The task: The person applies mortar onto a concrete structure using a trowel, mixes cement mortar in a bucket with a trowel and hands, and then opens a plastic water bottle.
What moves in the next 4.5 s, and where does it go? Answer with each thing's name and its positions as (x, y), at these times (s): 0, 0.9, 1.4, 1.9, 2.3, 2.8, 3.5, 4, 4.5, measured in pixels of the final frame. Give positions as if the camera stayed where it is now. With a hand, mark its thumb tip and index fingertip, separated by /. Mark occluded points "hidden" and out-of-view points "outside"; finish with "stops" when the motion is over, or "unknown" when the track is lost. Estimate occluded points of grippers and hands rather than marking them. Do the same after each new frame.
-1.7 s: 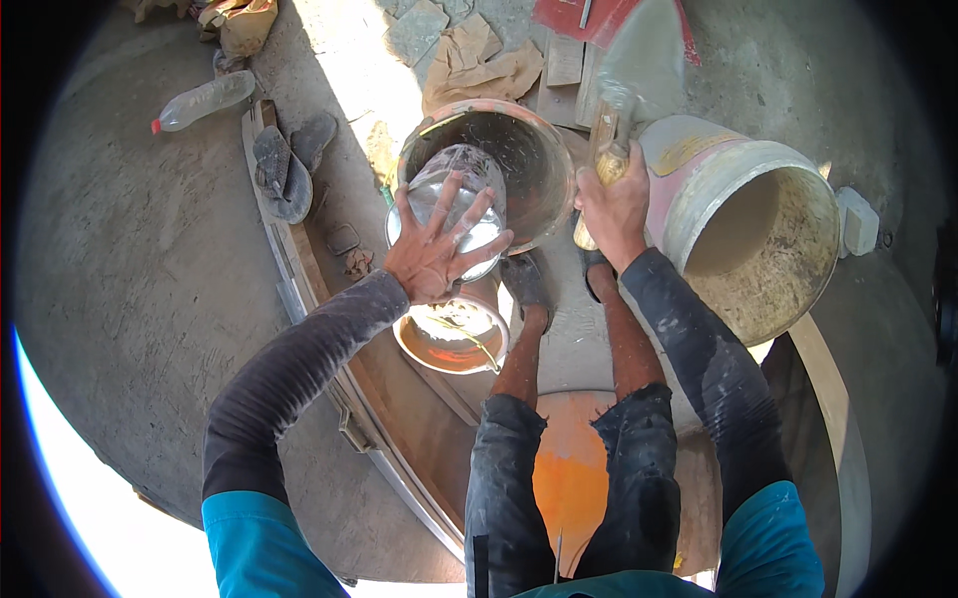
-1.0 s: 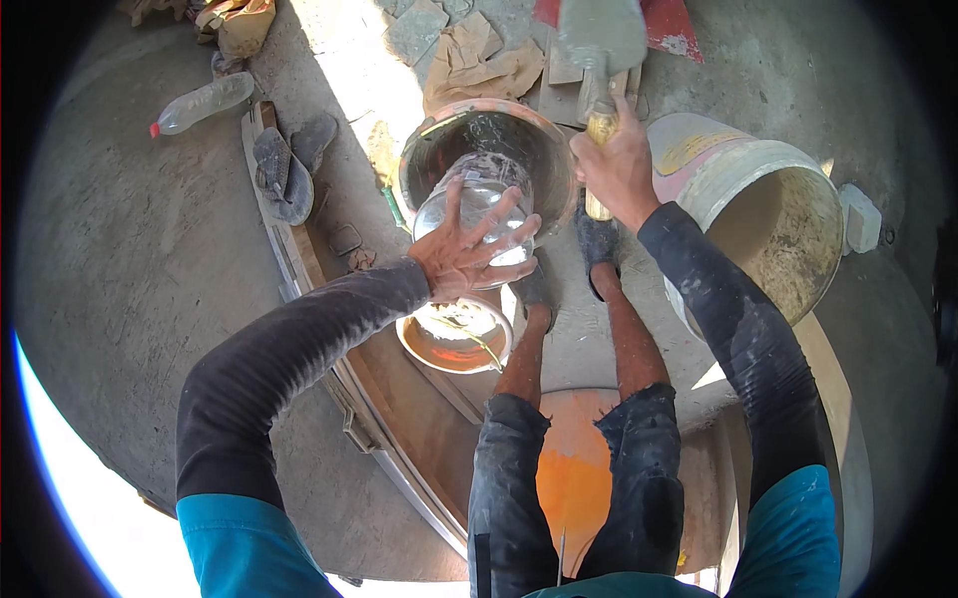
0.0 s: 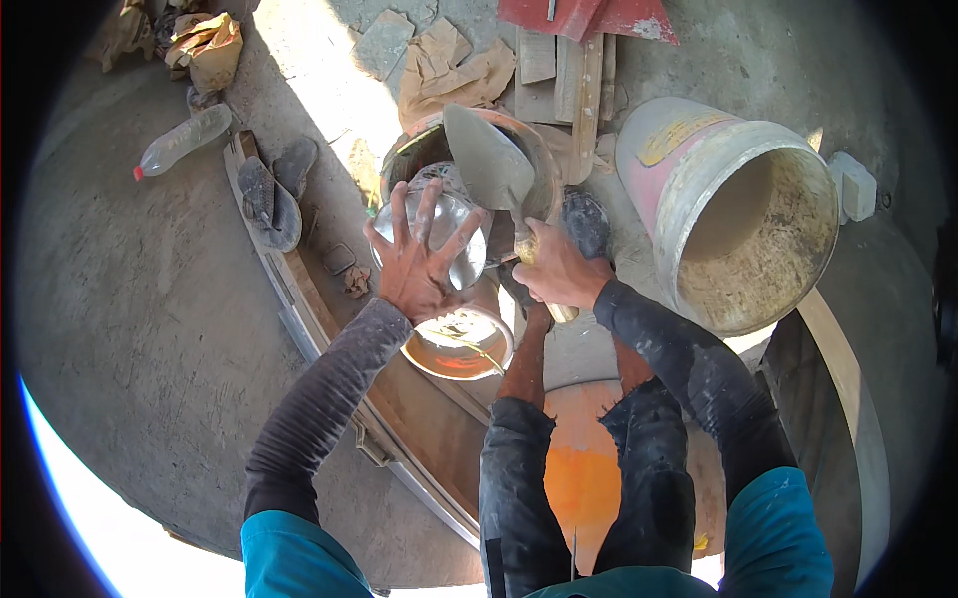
stained metal paint can: (434, 227) (484, 208) (481, 213) (469, 220) (482, 205) (454, 215) (467, 201) (490, 193) (377, 322)
wooden-handled trowel: (509, 194) (545, 173) (496, 200) (500, 203) (534, 188) (494, 214) (521, 193) (510, 185) (574, 200)
left hand: (468, 299)/(480, 213) (478, 267)/(445, 184) (468, 249)/(400, 184) (449, 221)/(368, 212) (452, 213)/(376, 211) (428, 221)/(360, 234) (453, 233)/(367, 219) (456, 260)/(380, 205) (414, 325)/(322, 279)
right hand: (533, 240)/(540, 212) (533, 242)/(551, 217) (530, 246)/(547, 220) (515, 276)/(527, 245) (534, 254)/(554, 234) (512, 272)/(520, 244) (538, 257)/(551, 229) (533, 257)/(541, 230) (568, 279)/(587, 237)

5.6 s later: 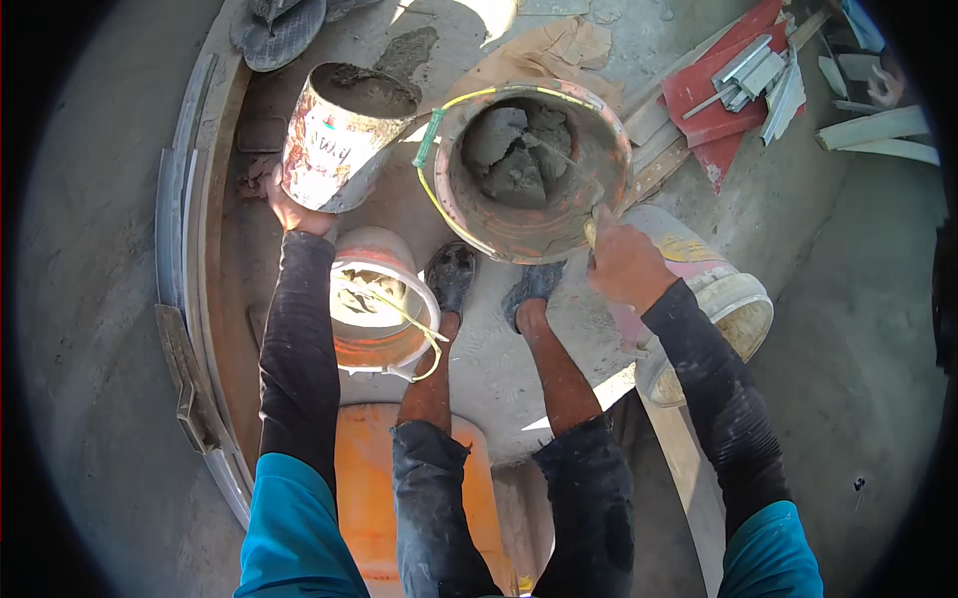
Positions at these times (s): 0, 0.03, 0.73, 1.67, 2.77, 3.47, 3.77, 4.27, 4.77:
stained metal paint can: (346, 138) (290, 143) (333, 141) stops
wooden-handled trowel: (581, 179) (536, 164) (545, 213) (553, 233) (510, 235) (502, 258) (519, 231) (531, 224) (550, 225)
mortar bucket with green handle grip: (527, 169) (527, 169) (490, 194) (497, 199) (512, 193) (504, 195) (501, 198) (499, 201) (506, 197)
left hand: (243, 176)/(275, 150) (242, 176)/(271, 149) (411, 217)/(404, 210) (406, 213)/(409, 213) (431, 218)/(432, 214) (427, 226)/(427, 223) (423, 224)/(425, 222) (428, 226)/(423, 222) (438, 222)/(430, 218)
right hand: (569, 255)/(575, 223) (557, 246)/(564, 214) (575, 274)/(576, 247) (546, 274)/(547, 272) (527, 294)/(532, 276) (497, 279)/(499, 283) (573, 248)/(546, 258) (541, 232)/(557, 255) (568, 258)/(577, 246)

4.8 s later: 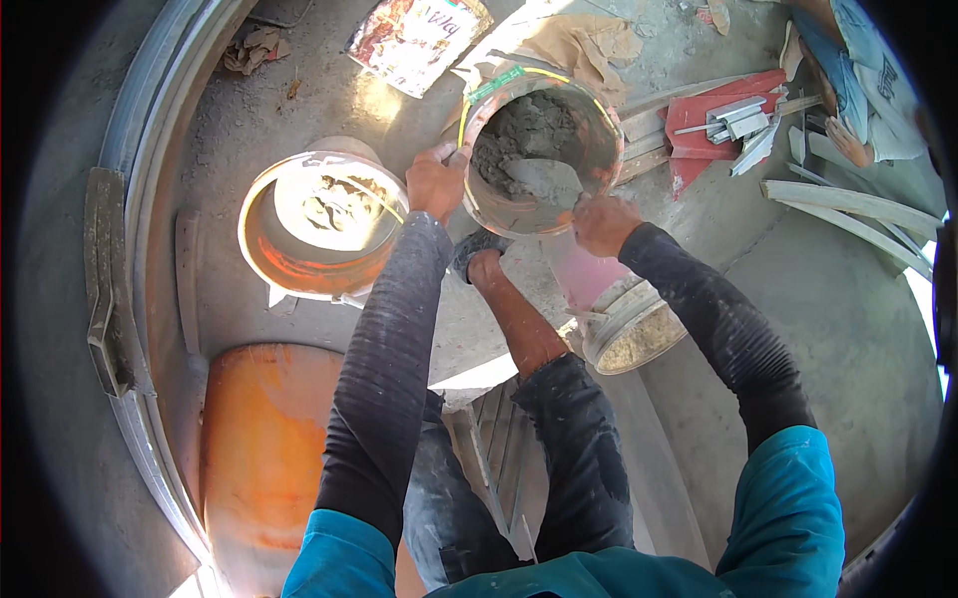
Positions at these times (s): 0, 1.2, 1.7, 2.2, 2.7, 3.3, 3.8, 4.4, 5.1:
wooden-handled trowel: (560, 187) (532, 184) (548, 195) (508, 187) (555, 164) (539, 201) (541, 172) (550, 195) (519, 170)
orange bucket with yellow handle: (325, 221) (325, 221) (325, 221) (325, 221) (325, 221) (336, 221) (261, 233) (250, 227) (250, 227)
left hand: (463, 151)/(447, 146) (460, 152)/(453, 151) (451, 178)/(433, 162) (467, 281)/(434, 245) (464, 283)/(434, 257) (319, 310)/(323, 311) (210, 340)/(214, 365) (296, 415)/(270, 390) (445, 440)/(413, 400)
right hand: (570, 220)/(577, 212) (536, 192)/(545, 215) (568, 223)/(578, 217) (519, 217)/(522, 212) (562, 171)/(551, 189) (554, 228)/(559, 215) (553, 208)/(554, 201) (592, 209)/(570, 216) (519, 178)/(514, 201)

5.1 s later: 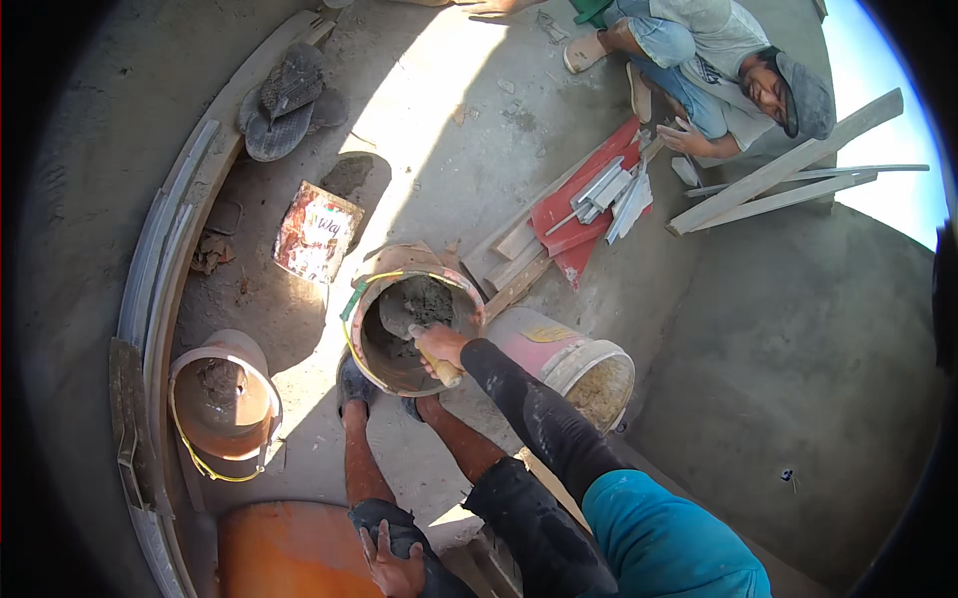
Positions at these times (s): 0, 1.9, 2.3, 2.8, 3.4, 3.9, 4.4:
wooden-handled trowel: (410, 326) (422, 361) (430, 347) (446, 355) (392, 328) (380, 354) (439, 329)
mortar bucket with green handle grip: (416, 321) (416, 321) (408, 328) (395, 332) stops
left hand: (420, 551)/(383, 525) (378, 451)/(356, 432) (371, 372)/(369, 371) (361, 379)/(358, 372) (354, 362)/(360, 361) (344, 361)/(353, 361) (356, 358)/(360, 360)
right hand: (411, 333)/(416, 352) (433, 381)/(437, 373) (458, 367)/(456, 358) (470, 366)/(460, 375) (392, 323)/(399, 344) (374, 347)/(385, 366) (462, 355)/(463, 342)

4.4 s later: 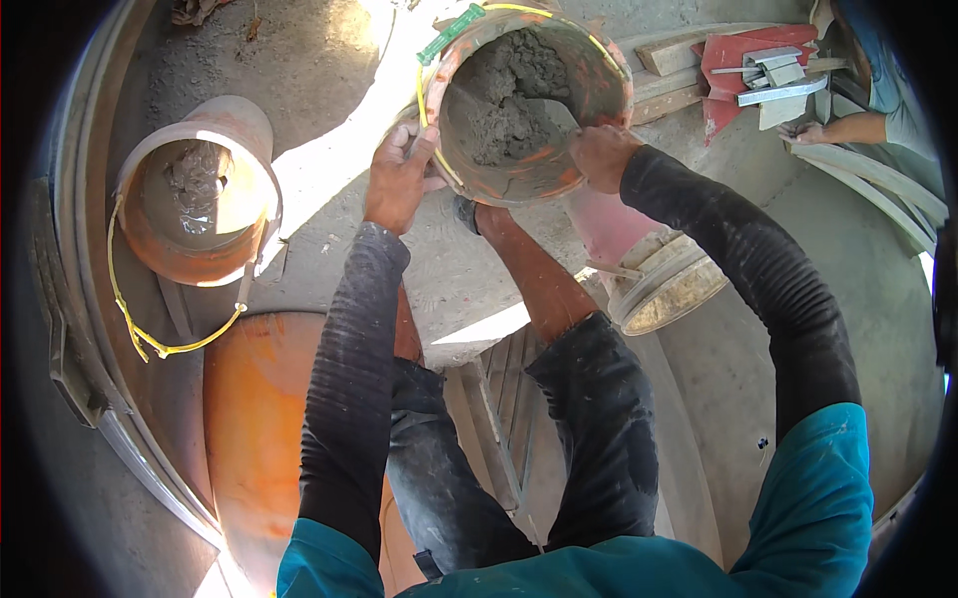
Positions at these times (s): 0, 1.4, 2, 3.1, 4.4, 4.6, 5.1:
wooden-handled trowel: (557, 123) (539, 152) (548, 145) (574, 108) (542, 113) (538, 144) (556, 73)
mortar bucket with green handle grip: (527, 105) (542, 104) (535, 103) (525, 102) (550, 97) (506, 107) (524, 101)
right hand: (579, 166)/(583, 150) (568, 179)/(568, 174) (561, 189)/(561, 178) (568, 115)/(564, 144) (543, 139)/(548, 149) (549, 155)/(554, 169) (597, 120)/(601, 105)

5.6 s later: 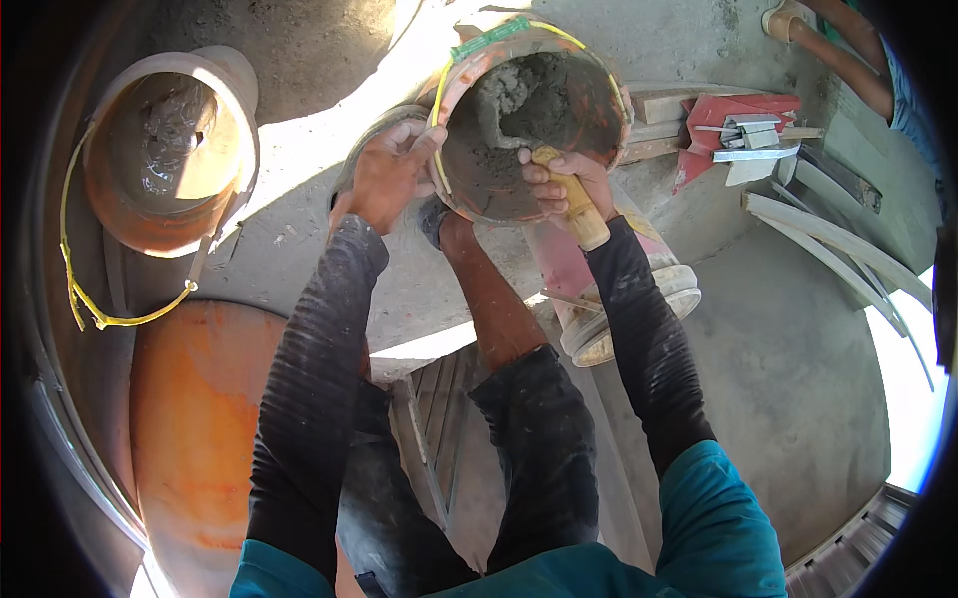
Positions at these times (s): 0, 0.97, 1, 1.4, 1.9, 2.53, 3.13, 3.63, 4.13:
wooden-handled trowel: (516, 138) (555, 170) (549, 172) (525, 177) (559, 194) (506, 153) (485, 169) (536, 153) (533, 171)
mortar bucket with green handle grip: (530, 126) (541, 126) (515, 127) (537, 125) (516, 129) (549, 122) (524, 124) (511, 125) (555, 122)
left hand: (438, 130)/(437, 137) (450, 124)/(446, 126) (438, 129)/(435, 131) (450, 130)/(446, 133) (425, 134)/(421, 137) (456, 127)/(446, 131) (434, 139)/(431, 144) (417, 139)/(411, 143) (469, 127)/(459, 127)
right hand: (550, 176)/(528, 176) (582, 194)/(586, 179) (589, 195)/(592, 173) (546, 211)/(541, 190) (589, 225)/(567, 219) (522, 195)/(520, 177) (503, 220)/(500, 208) (540, 190)/(539, 190) (530, 191)/(538, 173)

